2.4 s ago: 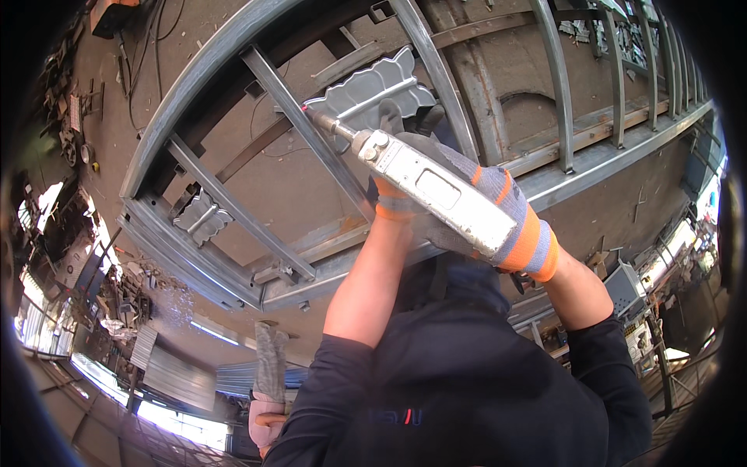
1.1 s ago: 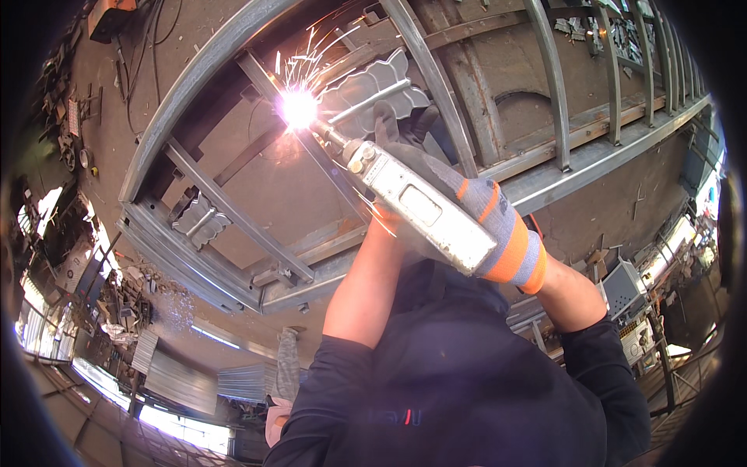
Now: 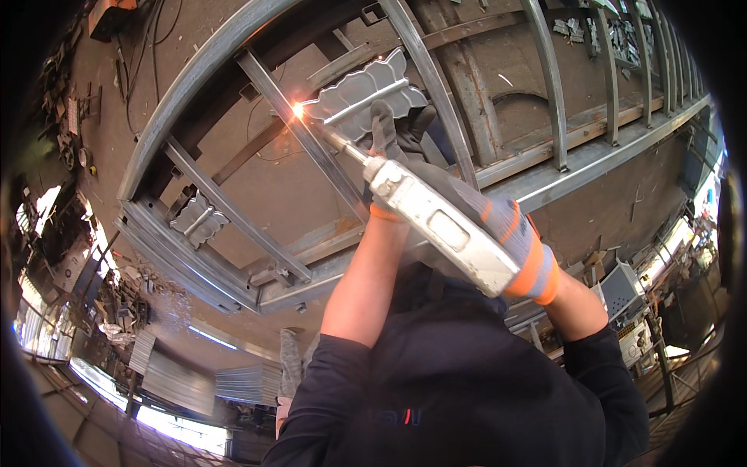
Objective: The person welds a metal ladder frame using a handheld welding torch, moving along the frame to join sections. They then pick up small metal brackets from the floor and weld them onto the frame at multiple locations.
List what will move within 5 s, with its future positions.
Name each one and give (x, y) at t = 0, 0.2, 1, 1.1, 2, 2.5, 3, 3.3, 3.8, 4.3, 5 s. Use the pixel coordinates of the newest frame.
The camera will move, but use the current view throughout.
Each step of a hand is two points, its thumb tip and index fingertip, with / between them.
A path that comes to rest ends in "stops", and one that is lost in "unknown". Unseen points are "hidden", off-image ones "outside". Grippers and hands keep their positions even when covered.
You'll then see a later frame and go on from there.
white handheld welding torch: (430, 217) (458, 233) (440, 227) (440, 228) (441, 229) (439, 229) (475, 220) (463, 175) (447, 180) (432, 180) (432, 179)
left hand: (386, 127)/(390, 107) (389, 125)/(389, 106) (395, 112)/(383, 98) (395, 112)/(383, 99) (400, 109)/(382, 99) (401, 108)/(387, 97) (406, 106)/(402, 96) (405, 102)/(414, 98) (411, 107)/(420, 105) (417, 110)/(421, 105) (420, 115)/(421, 100)
right hand: (451, 258)/(437, 206) (462, 277)/(450, 214) (447, 269)/(431, 217) (447, 270)/(431, 217) (449, 272)/(433, 227) (448, 271)/(431, 237) (469, 247)/(470, 198) (454, 210)/(459, 176) (438, 215)/(441, 183) (423, 218)/(430, 183) (427, 219)/(430, 190)

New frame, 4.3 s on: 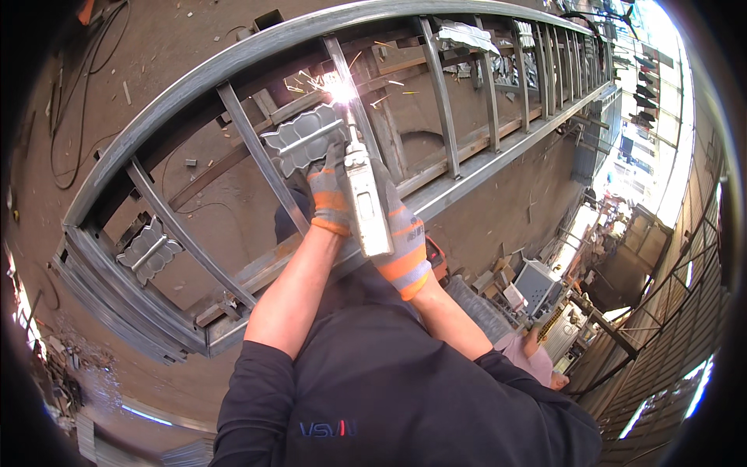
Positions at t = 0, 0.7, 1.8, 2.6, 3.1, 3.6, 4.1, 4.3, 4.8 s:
white handheld welding torch: (364, 193) (362, 194) (373, 200) (388, 236) (400, 243) (377, 233) stops
left hand: (338, 147)/(340, 143) (339, 151)/(338, 139) (331, 139)/(342, 145) (347, 143)/(346, 139) (361, 131)/(364, 123) (347, 181)/(358, 184) (345, 186)/(357, 185) (348, 187)/(359, 186) (345, 183)/(355, 191)
right hand: (360, 224)/(363, 195) (361, 226)/(361, 202) (371, 235)/(371, 209) (385, 262)/(387, 238) (394, 266)/(399, 238) (374, 261)/(380, 228) (371, 257)/(373, 231) (369, 258)/(375, 228) (371, 258)/(370, 237)

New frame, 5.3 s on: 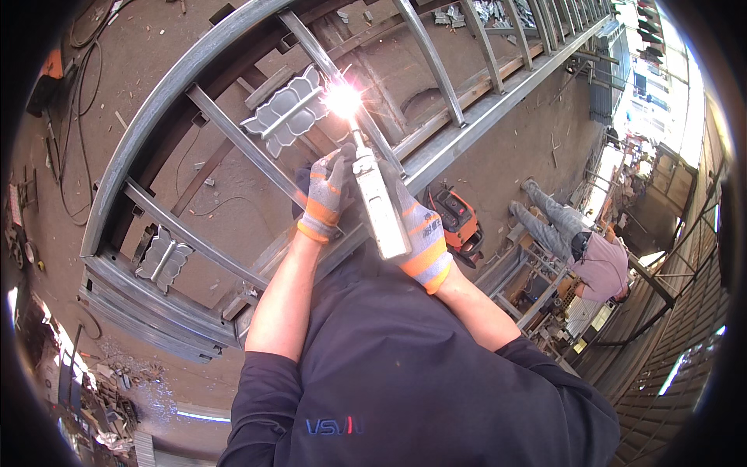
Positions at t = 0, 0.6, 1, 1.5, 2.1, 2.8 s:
white handheld welding torch: (376, 198) (376, 199) (396, 221) (496, 175) (557, 97) (516, 66)
leaf-patterned metal bracket: outside outside outside outside outside (428, 24)
left hand: (340, 149)/(358, 157) (338, 147)/(357, 156) (321, 140)/(345, 163) (358, 125)/(364, 129) outside (434, 33)/(427, 29)
right hand: (377, 227)/(384, 185) (380, 224)/(378, 197) (399, 242)/(397, 208) (478, 196)/(503, 150) (551, 122)/(555, 92) (519, 85)/(516, 47)

